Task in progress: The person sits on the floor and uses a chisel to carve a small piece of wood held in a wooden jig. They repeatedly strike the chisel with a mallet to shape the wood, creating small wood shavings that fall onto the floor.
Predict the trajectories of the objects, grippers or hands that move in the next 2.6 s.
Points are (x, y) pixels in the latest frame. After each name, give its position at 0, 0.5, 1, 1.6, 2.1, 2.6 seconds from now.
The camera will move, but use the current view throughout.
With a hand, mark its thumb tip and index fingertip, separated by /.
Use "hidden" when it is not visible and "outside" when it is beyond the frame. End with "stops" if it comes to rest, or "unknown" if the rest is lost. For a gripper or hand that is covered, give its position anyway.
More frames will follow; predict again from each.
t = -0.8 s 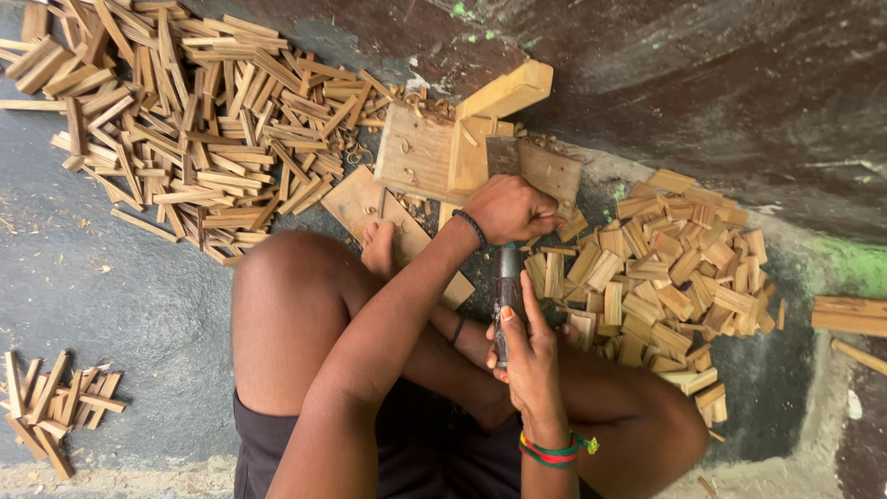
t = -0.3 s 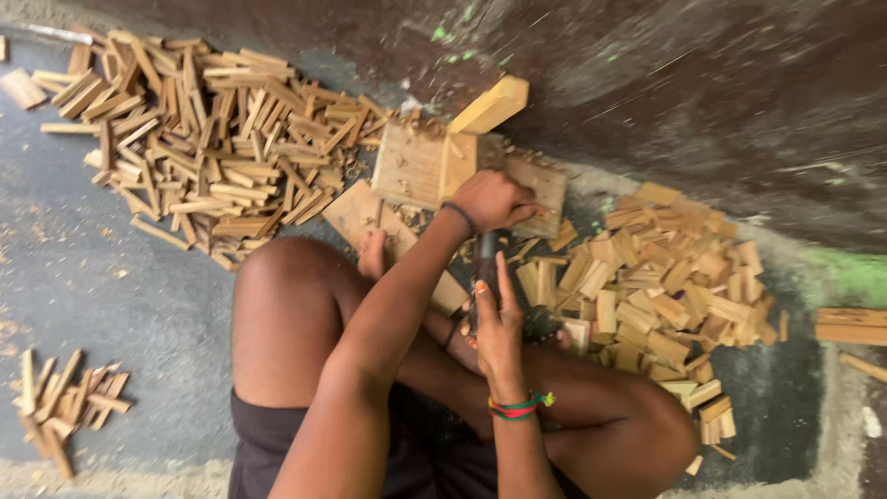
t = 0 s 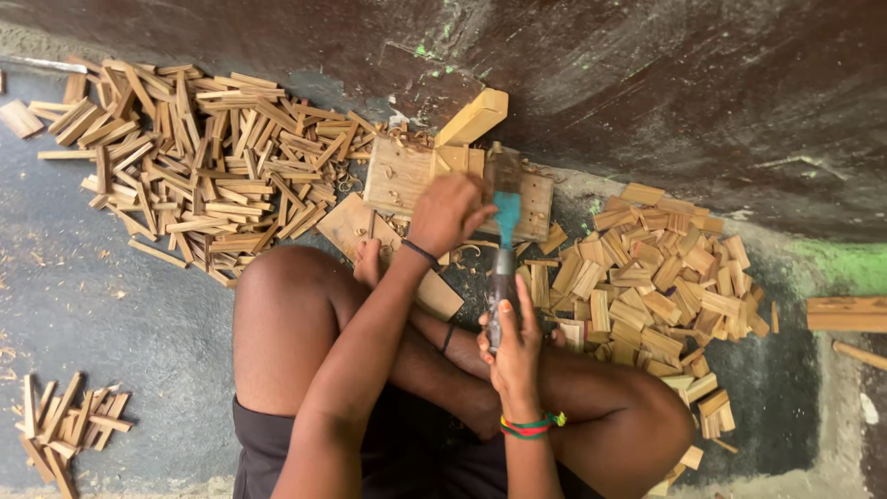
wide chisel with teal blade and dark handle: (504, 249) (516, 284) (509, 282) stops
left hand: (496, 212)/(484, 189) (473, 213)/(457, 172) (467, 207)/(452, 169) (466, 206)/(456, 167) (462, 193)/(446, 165) (540, 270)/(531, 234)
right hand: (503, 304)/(517, 276) (516, 332)/(528, 308) (505, 329)/(520, 304) (506, 329)/(520, 304) (511, 333)/(525, 308) (511, 345)/(525, 313)

